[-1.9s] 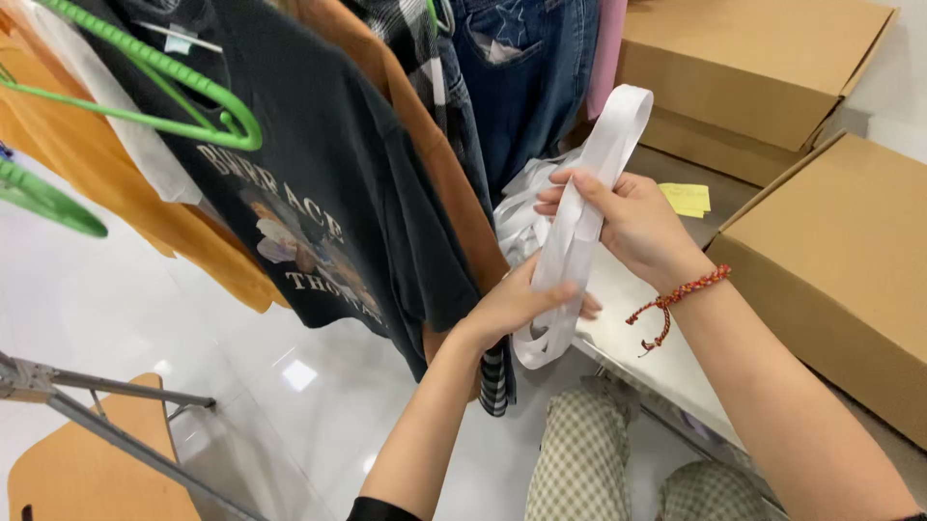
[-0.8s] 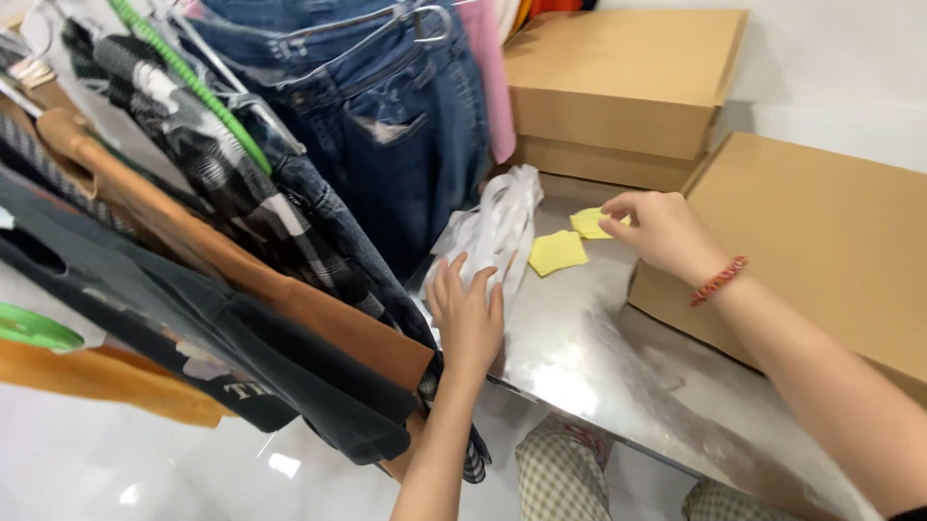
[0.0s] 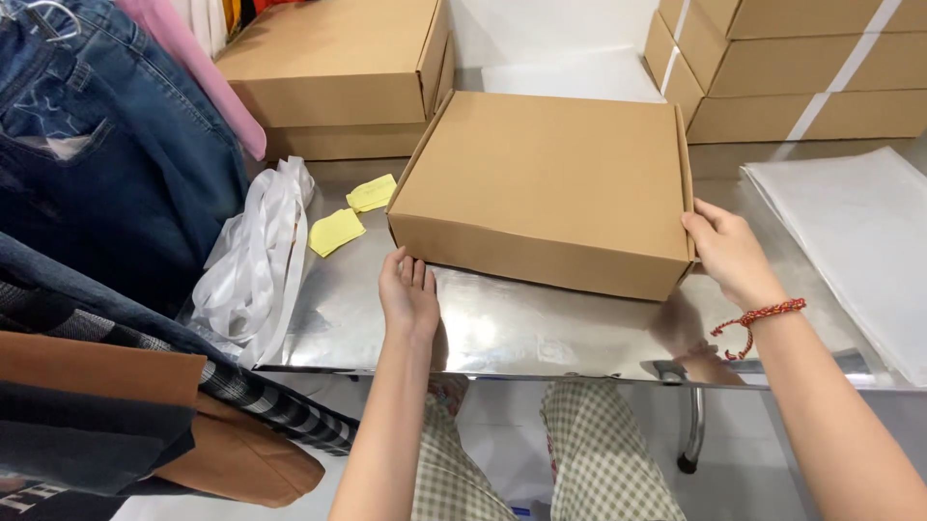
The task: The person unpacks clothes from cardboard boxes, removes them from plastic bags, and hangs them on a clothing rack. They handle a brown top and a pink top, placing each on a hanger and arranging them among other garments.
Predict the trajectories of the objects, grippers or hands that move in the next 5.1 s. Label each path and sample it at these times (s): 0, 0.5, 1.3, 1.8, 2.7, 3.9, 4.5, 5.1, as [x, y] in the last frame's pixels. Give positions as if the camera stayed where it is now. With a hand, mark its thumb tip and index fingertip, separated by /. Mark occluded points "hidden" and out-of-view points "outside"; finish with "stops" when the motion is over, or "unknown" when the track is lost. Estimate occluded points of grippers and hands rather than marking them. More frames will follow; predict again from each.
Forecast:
cardboard box with hinged lid: [543, 191] [546, 208] [586, 223] [580, 232] [593, 232] [525, 213] [512, 230] [512, 230]
clear plastic zip bag: hidden hidden hidden hidden hidden [524, 266] [524, 266] [505, 264]
left hand: [404, 251]/[405, 245] [409, 258]/[412, 256] [487, 264]/[481, 233] [501, 274]/[494, 251] [506, 283]/[487, 258] [381, 12]/outside [452, 268]/[438, 239] [424, 339]/[458, 286]
right hand: [689, 216]/[662, 208] [693, 218]/[672, 204] [740, 236]/[720, 222] [736, 229]/[712, 212] [743, 204]/[724, 198] [667, 223]/[645, 203] [659, 217]/[656, 168] [650, 267]/[590, 227]

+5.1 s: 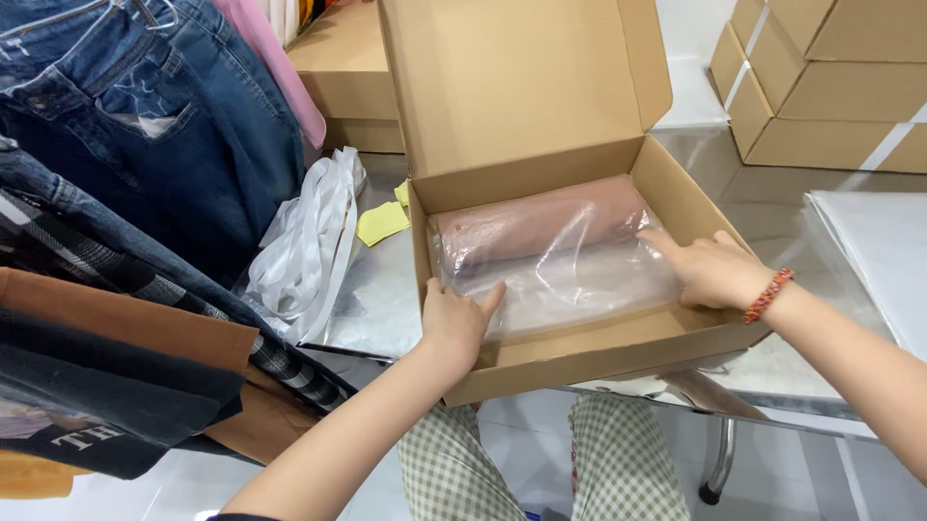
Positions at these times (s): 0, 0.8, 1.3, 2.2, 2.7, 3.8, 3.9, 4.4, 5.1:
clear plastic zip bag: [550, 268] [565, 185] [619, 219] [624, 417] [631, 419] [625, 381] [650, 374] [700, 361] [690, 406]
left hand: [462, 333]/[500, 285] [406, 158]/[393, 142] [445, 240]/[430, 179] [496, 493]/[443, 437] [531, 513]/outside [453, 460]/outside [670, 509]/outside [650, 444]/[623, 444] [624, 462]/[623, 472]
right hand: [703, 286]/[642, 238] [706, 112]/[711, 63] [833, 105]/[800, 87] outside [542, 508]/outside outside outside outside [732, 445]/[770, 442]

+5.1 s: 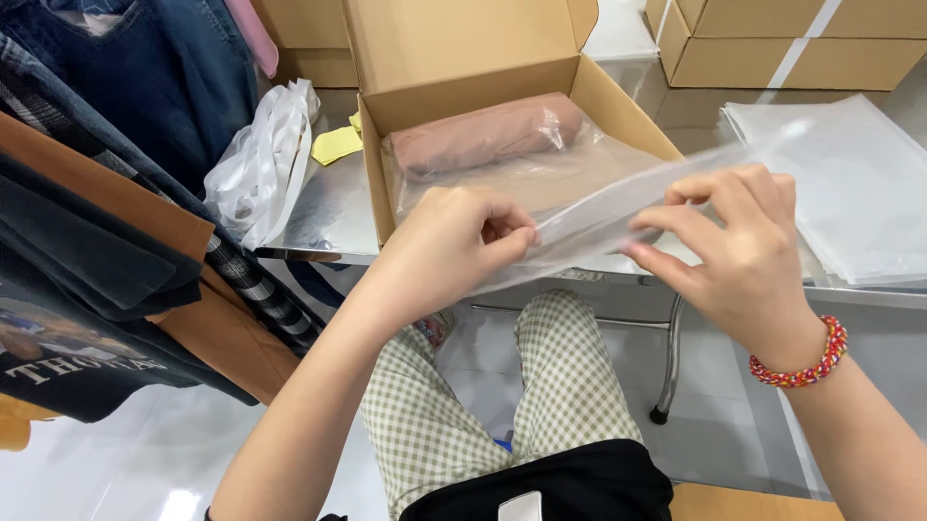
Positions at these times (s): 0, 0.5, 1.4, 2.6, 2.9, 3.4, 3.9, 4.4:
clear plastic zip bag: [579, 195] [624, 216] [585, 211] [565, 78] [499, 56] [509, 96] [441, 72] [371, 95]
brown top: [485, 136] [485, 136] [487, 146] [504, 59] [654, 46] [811, 4] outside [179, 326]
left hand: [525, 236]/[528, 256] [533, 138]/[533, 149] [410, 107]/[418, 109] outside outside/[284, 19] [335, 34]/[314, 10] [350, 33]/[334, 5] [172, 295]/[115, 275]
right hand: [618, 236]/[644, 224] [508, 203]/[511, 215] [533, 159]/[508, 115] [546, 9]/[539, 2] [719, 26]/outside [884, 55]/[908, 2] [550, 27]/[534, 4] [132, 370]/[170, 257]

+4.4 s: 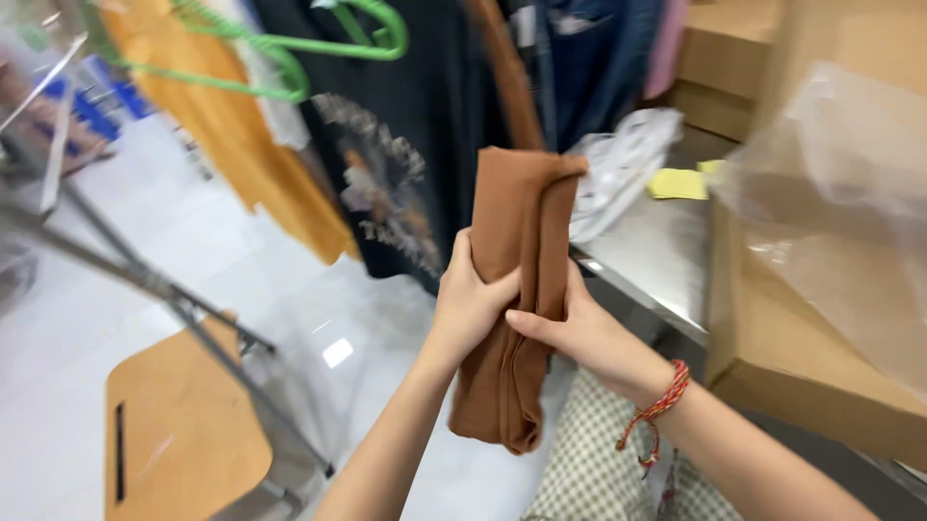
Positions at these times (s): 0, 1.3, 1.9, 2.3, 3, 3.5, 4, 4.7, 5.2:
brown top: [514, 289] [372, 407] [310, 418] [317, 407] [336, 391] [311, 405] [358, 363] [227, 319] [293, 294]
green plastic hanger: [311, 22] [311, 22] [311, 22] [311, 22] [311, 22] [311, 22] [311, 22] [311, 22] outside
left hand: [529, 268]/[496, 229] [377, 436]/[361, 389] [342, 389]/[377, 417] [198, 442]/[257, 358] [317, 353]/[346, 357] [257, 365]/[288, 350] [328, 368]/[337, 359] [264, 241]/[280, 236] [274, 233]/[289, 226]
right hand: [494, 312]/[535, 236] [421, 349]/[420, 370] [398, 357]/[357, 355] [401, 343]/[409, 371] [426, 323]/[404, 255] [360, 331]/[344, 324] [363, 302]/[369, 309] outside [306, 4]/[302, 35]

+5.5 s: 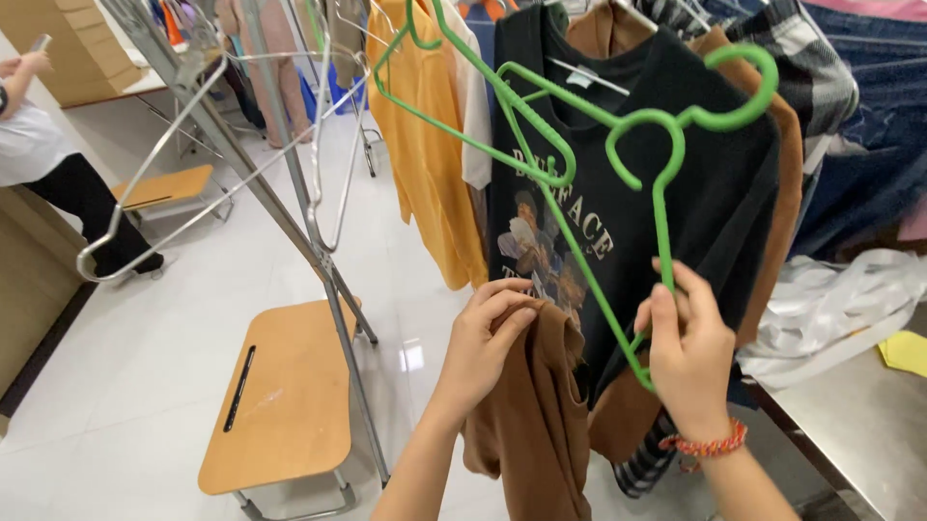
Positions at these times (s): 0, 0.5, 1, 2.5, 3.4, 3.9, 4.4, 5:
brown top: [536, 412] [546, 459] [512, 444] [490, 444] [483, 446] [418, 405] [439, 388] [433, 411]
green plastic hanger: [608, 203] [585, 345] [650, 319] [559, 379] [619, 298] [590, 215] [520, 26] [487, 44]
left hand: [528, 308]/[541, 309] [552, 357]/[546, 370] [513, 364]/[528, 367] [399, 365]/[407, 357] [403, 360]/[412, 351] [389, 353]/[396, 344] [398, 341]/[403, 329] [400, 346]/[415, 341]
right hand: [658, 290]/[655, 266] [628, 421]/[627, 384] [741, 343]/[727, 354] [612, 358]/[620, 373] [712, 313]/[684, 357] [599, 183]/[590, 161] outside outside

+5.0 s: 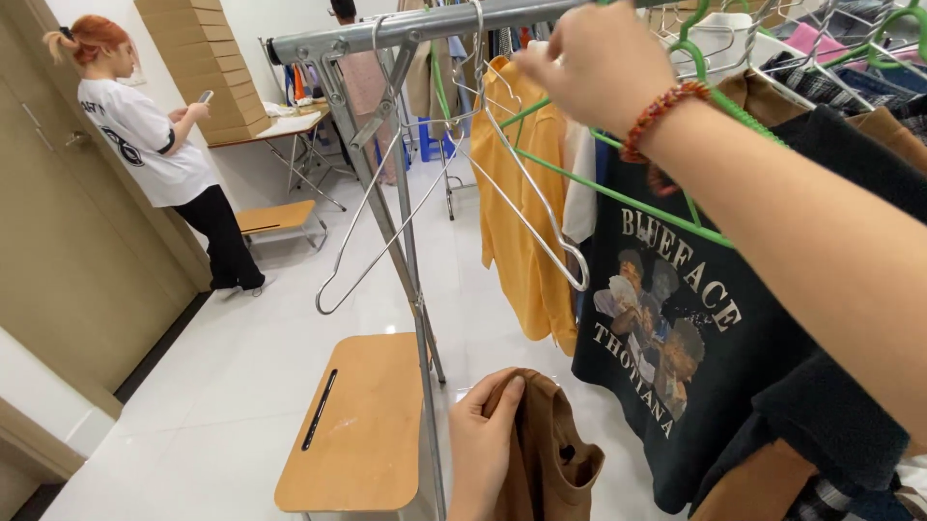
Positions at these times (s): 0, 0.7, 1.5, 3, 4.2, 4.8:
brown top: [547, 452] [536, 460] [608, 492] [616, 502] outside [597, 513]
silver metal hanger: [519, 195] [567, 150] [699, 352] [689, 483] [661, 488] [576, 433]
left hand: [518, 381]/[530, 379] [507, 383]/[518, 377] [603, 391]/[621, 396] [540, 389]/[548, 382] [563, 481]/[561, 478] [492, 423]/[495, 425]
right hand: [510, 53]/[553, 76] [552, 115]/[534, 120] [758, 393]/[735, 335] [758, 468]/[721, 491] [649, 436]/[652, 462] [724, 504]/[708, 492]

